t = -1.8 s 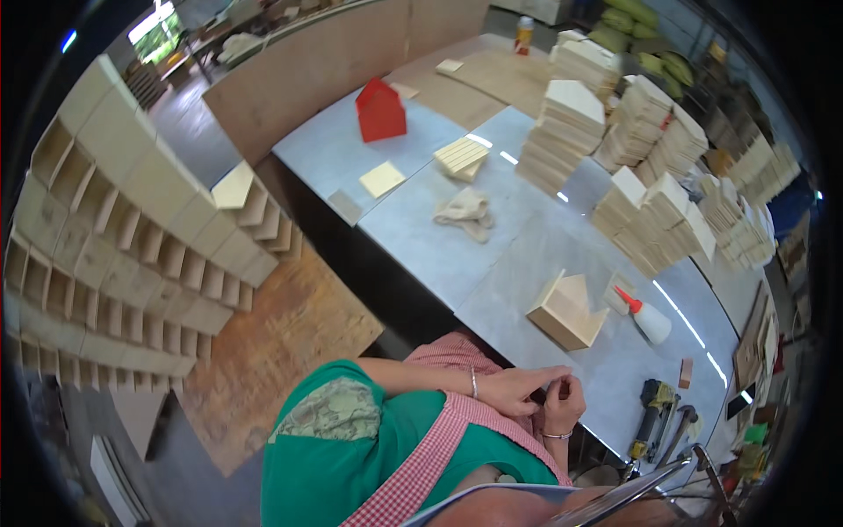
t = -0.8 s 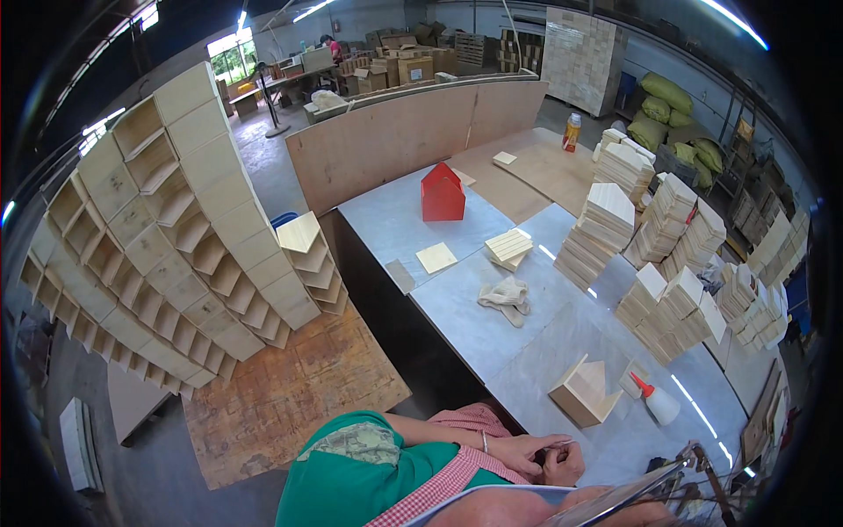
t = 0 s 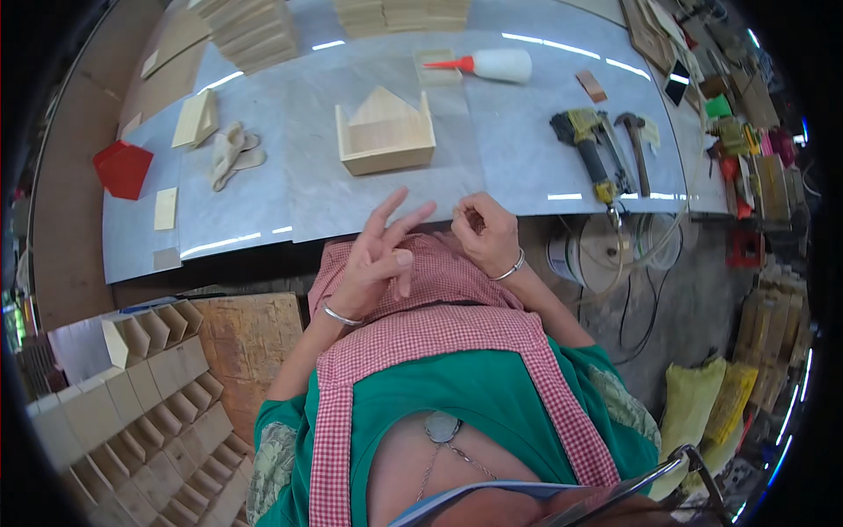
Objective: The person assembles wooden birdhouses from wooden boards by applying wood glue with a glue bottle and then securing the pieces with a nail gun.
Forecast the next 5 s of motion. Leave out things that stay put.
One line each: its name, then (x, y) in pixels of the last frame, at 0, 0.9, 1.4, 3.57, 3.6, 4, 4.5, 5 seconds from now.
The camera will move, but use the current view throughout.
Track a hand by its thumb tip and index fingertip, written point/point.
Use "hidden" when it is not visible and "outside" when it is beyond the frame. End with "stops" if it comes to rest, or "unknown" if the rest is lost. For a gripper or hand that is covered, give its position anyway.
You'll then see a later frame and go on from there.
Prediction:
white glue bottle with red nozzle: (495, 65) (495, 65) (508, 83) (436, 99) (436, 98) (431, 97) (436, 79) (439, 61)
left hand: (414, 259)/(407, 192) (324, 209)/(306, 174) (372, 195)/(350, 126) (372, 193)/(357, 122) (372, 193)/(357, 122) (371, 195)/(356, 123) (375, 196)/(359, 124) (366, 192)/(351, 130)
right hand: (459, 216)/(464, 212) (555, 92)/(556, 86) (520, 99)/(529, 74) (459, 85)/(464, 64) (458, 86)/(463, 64) (452, 89)/(459, 62) (456, 70)/(465, 47) (469, 49)/(471, 33)

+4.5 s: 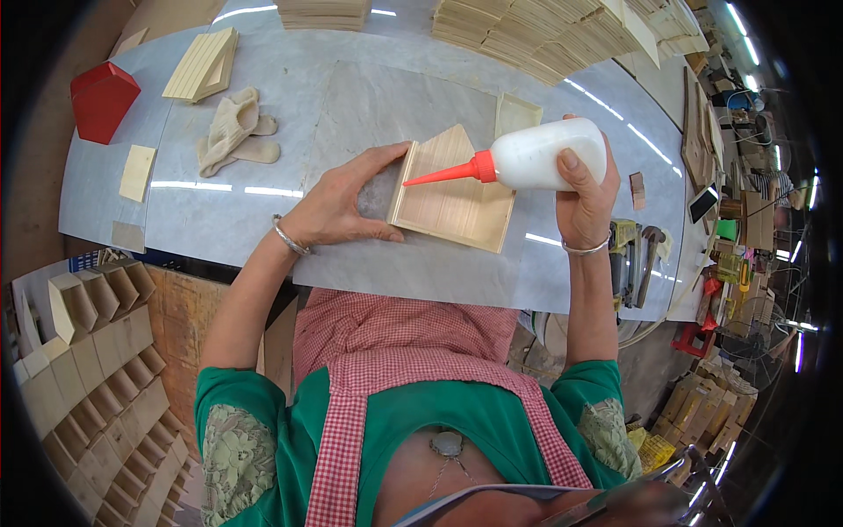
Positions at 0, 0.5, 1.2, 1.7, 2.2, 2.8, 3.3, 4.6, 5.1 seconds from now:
white glue bottle with red nozzle: (540, 155) (541, 119) (606, 158) (614, 188) (563, 185) (542, 196) (562, 207) (621, 232) (629, 193)
right hand: (561, 152)/(572, 118) (571, 121)/(576, 97) (623, 166)/(601, 132) (630, 182)/(609, 158) (580, 182)/(582, 148) (550, 189)/(567, 150) (570, 201)/(585, 162) (627, 231)/(637, 202) (634, 193)/(643, 176)

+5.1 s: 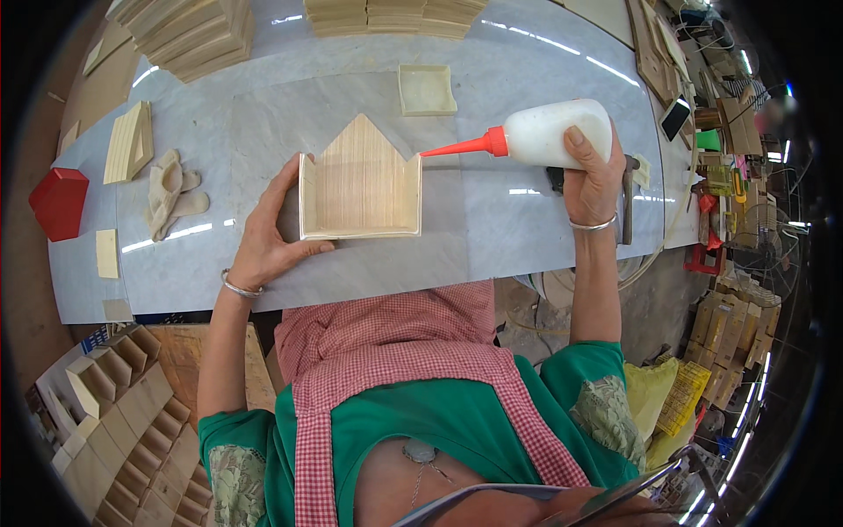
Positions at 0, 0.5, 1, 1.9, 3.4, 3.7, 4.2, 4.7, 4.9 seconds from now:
white glue bottle with red nozzle: (549, 134) (510, 104) (493, 107) (501, 107) stops
house-shaped wooden board: hidden hidden hidden outside (323, 286) (288, 313) (302, 320) (307, 326) (306, 328)
right hand: (569, 130)/(579, 107) (546, 86)/(525, 89) (520, 102)/(537, 93) (534, 126)/(531, 133) (374, 339)/(315, 306) (342, 354)/(292, 304) (347, 362)/(311, 306) (352, 366)/(309, 308) (352, 361)/(310, 298)

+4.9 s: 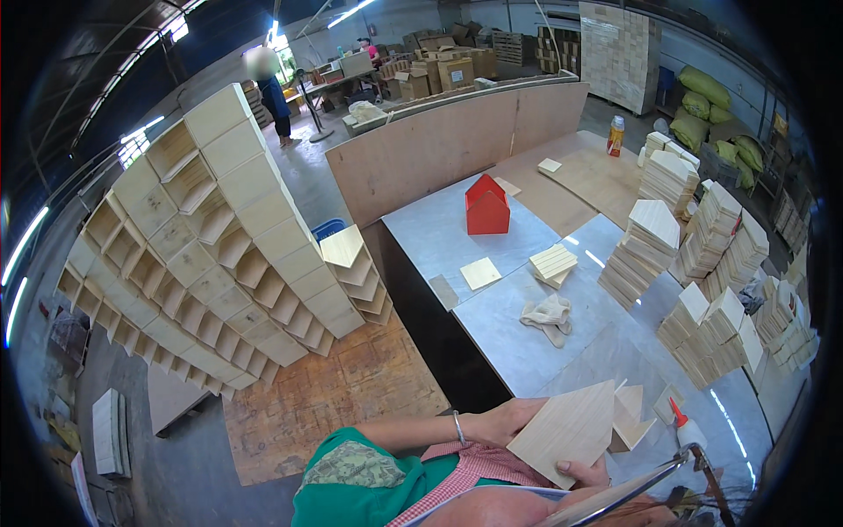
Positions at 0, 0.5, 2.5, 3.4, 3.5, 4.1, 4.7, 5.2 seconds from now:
house-shaped wooden board: (566, 431) (563, 431) (572, 411) (580, 407) (588, 407) (594, 425) (599, 433) (586, 420)
left hand: (540, 448)/(567, 405) (539, 444)/(562, 410) (409, 132)/(404, 123) (457, 138)/(456, 137) (482, 167)/(483, 161) (433, 149)/(432, 140) (474, 109)/(466, 100) (534, 297)/(536, 296)
right hand: (558, 464)/(567, 427) (557, 465)/(566, 426) (579, 453)/(586, 425) (569, 450)/(576, 424) (573, 449)/(580, 425) (573, 466)/(587, 440) (575, 474)/(588, 451) (571, 462)/(588, 433)

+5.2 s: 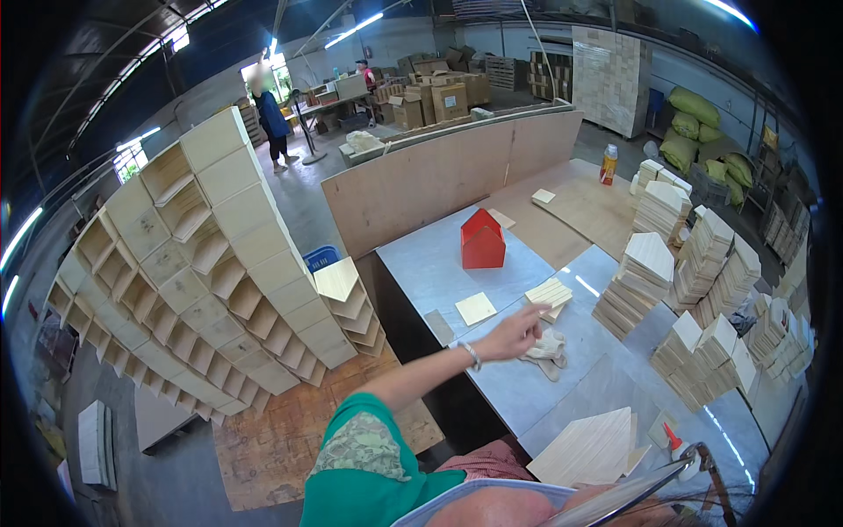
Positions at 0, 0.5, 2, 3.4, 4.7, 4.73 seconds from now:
house-shaped wooden board: (585, 449) (593, 458) (604, 437) (635, 492) (640, 428) (642, 426)
left hand: (535, 332)/(537, 331) (552, 438)/(554, 441) (342, 169)/(301, 146) (599, 272)/(614, 246) (605, 431)/(609, 418) (605, 431)/(609, 417)
right hand: (570, 490)/(586, 461) (573, 495)/(590, 454) (610, 474)/(605, 463) (646, 517)/(647, 497) (654, 451)/(654, 447) (653, 450)/(654, 447)

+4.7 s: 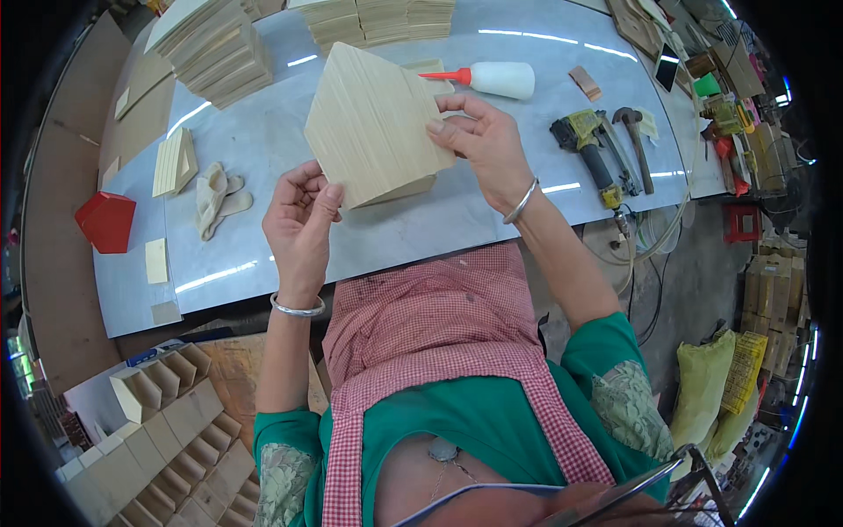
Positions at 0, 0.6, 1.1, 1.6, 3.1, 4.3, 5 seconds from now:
house-shaped wooden board: (374, 124) (282, 238) (308, 174) (380, 166) (397, 139) (371, 125) (379, 143)
left hand: (336, 187)/(327, 167) (247, 200)/(278, 153) (317, 236)/(328, 217) (340, 188)/(342, 167) (354, 205)/(341, 171) (332, 188)/(319, 162) (344, 202)/(331, 179)
right hand: (431, 124)/(429, 118) (357, 285)/(338, 269) (346, 255)/(330, 235) (443, 159)/(441, 160) (458, 138)/(459, 127) (422, 115)/(423, 103) (427, 136)/(429, 125)

